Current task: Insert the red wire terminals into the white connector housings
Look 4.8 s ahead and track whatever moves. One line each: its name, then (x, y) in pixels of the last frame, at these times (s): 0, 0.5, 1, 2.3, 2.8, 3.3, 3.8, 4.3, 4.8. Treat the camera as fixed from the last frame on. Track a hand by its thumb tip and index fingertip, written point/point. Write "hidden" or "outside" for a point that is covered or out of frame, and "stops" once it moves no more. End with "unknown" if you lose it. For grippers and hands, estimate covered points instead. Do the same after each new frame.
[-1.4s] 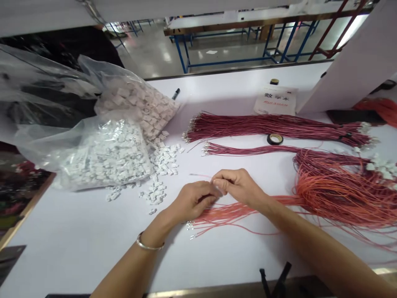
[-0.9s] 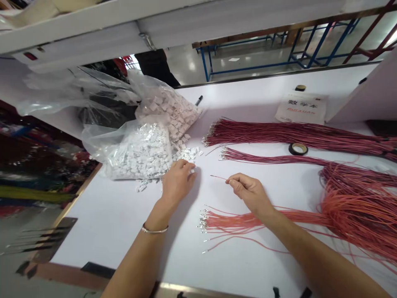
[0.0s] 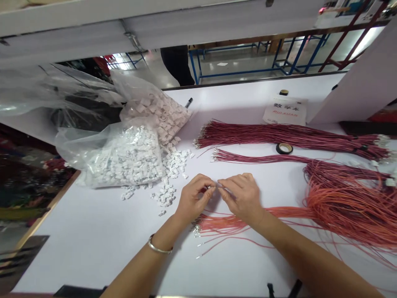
right hand: (222, 187)/(219, 187) (226, 184)/(224, 188) (227, 184)/(226, 189) (227, 187)/(225, 193) (226, 189)/(225, 197) (224, 190)/(224, 199) (224, 188)/(223, 192) (225, 188)/(225, 196) (223, 188)/(224, 197)

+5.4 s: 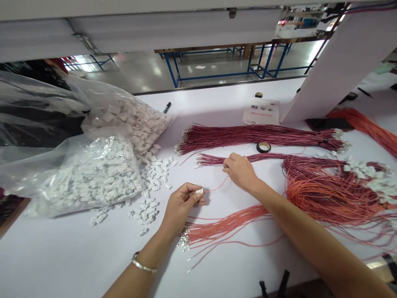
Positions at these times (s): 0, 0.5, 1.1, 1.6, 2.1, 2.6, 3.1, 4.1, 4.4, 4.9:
white connector housing: (199, 192) (200, 193) (200, 193) (201, 194) (203, 195) (203, 195) stops
orange-red wire: (218, 188) (218, 189) (213, 212) stops
dark red wire: (222, 166) (221, 171) (253, 176) (250, 178) (249, 180) (249, 180) stops
left hand: (205, 192)/(201, 191) (205, 193)/(201, 192) (204, 193)/(200, 191) (205, 195)/(202, 194) (207, 196)/(203, 194) (209, 196)/(204, 196) (209, 196)/(204, 196) (211, 198)/(207, 199) stops
right hand: (225, 168)/(226, 170) (226, 169)/(226, 171) (214, 190)/(214, 193) (215, 191)/(216, 196) (216, 192)/(217, 197) (216, 192)/(217, 198) (215, 193)/(217, 198) (214, 194)/(215, 199) stops

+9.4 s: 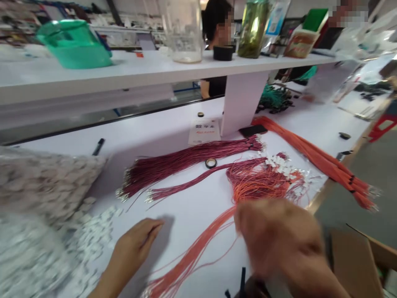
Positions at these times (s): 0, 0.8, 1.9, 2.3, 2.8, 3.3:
bundle of orange-red wires: (203, 240) (203, 240) (203, 240) (203, 240) (183, 269) (178, 272)
left hand: (157, 229)/(162, 228) (176, 191)/(177, 185) (183, 184)/(184, 185) (168, 203)/(172, 199) (165, 293)/(163, 265) outside/(152, 279)
right hand: (235, 231)/(226, 240) (205, 204)/(201, 202) (208, 202)/(204, 204) (206, 213)/(205, 218) (195, 240)/(196, 243) (196, 253)/(196, 254)

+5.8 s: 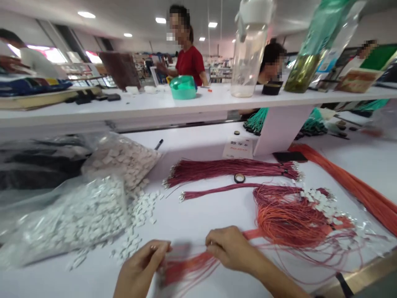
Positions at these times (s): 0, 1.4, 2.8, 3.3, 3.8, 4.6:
white connector housing: hidden (150, 214) (192, 225) (193, 226) (194, 229) (194, 230)
orange-red wire: hidden (202, 227) (230, 208) (231, 208) (229, 207) (227, 207)
left hand: (171, 247)/(169, 258) (149, 220)/(157, 219) (193, 227)/(194, 224) (195, 228)/(194, 225) (197, 230)/(194, 230) (198, 231)/(196, 231)
right hand: (207, 250)/(204, 252) (203, 228)/(200, 233) (205, 225)/(202, 229) (205, 226)/(203, 231) (206, 228)/(205, 235) (205, 228)/(203, 236)

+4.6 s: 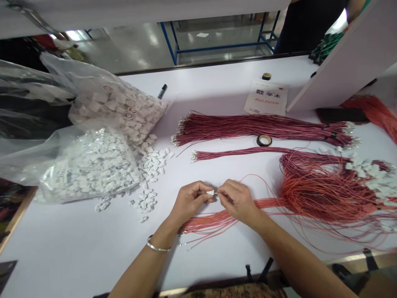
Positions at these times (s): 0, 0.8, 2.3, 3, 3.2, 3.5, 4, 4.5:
white connector housing: (210, 193) (211, 192) (202, 184) stops
orange-red wire: (250, 175) (250, 174) (228, 185) (229, 186) (228, 186) (228, 186) (253, 177) (248, 177)
dark red wire: hidden hidden hidden (221, 156) (221, 157) (217, 165) (212, 181) (215, 186)
left hand: (215, 195)/(212, 193) (216, 194)/(213, 193) (206, 187)/(203, 185) (206, 187)/(204, 185) (207, 187)/(204, 185) (206, 187)/(203, 185) (204, 186)/(201, 184) (206, 189)/(203, 186)
right hand: (222, 192)/(220, 200) (221, 192)/(219, 198) (217, 152)/(217, 155) (222, 155)/(222, 156) (222, 154)/(222, 157) (222, 165)/(223, 166) (212, 180)/(211, 184) (218, 185)/(218, 190)

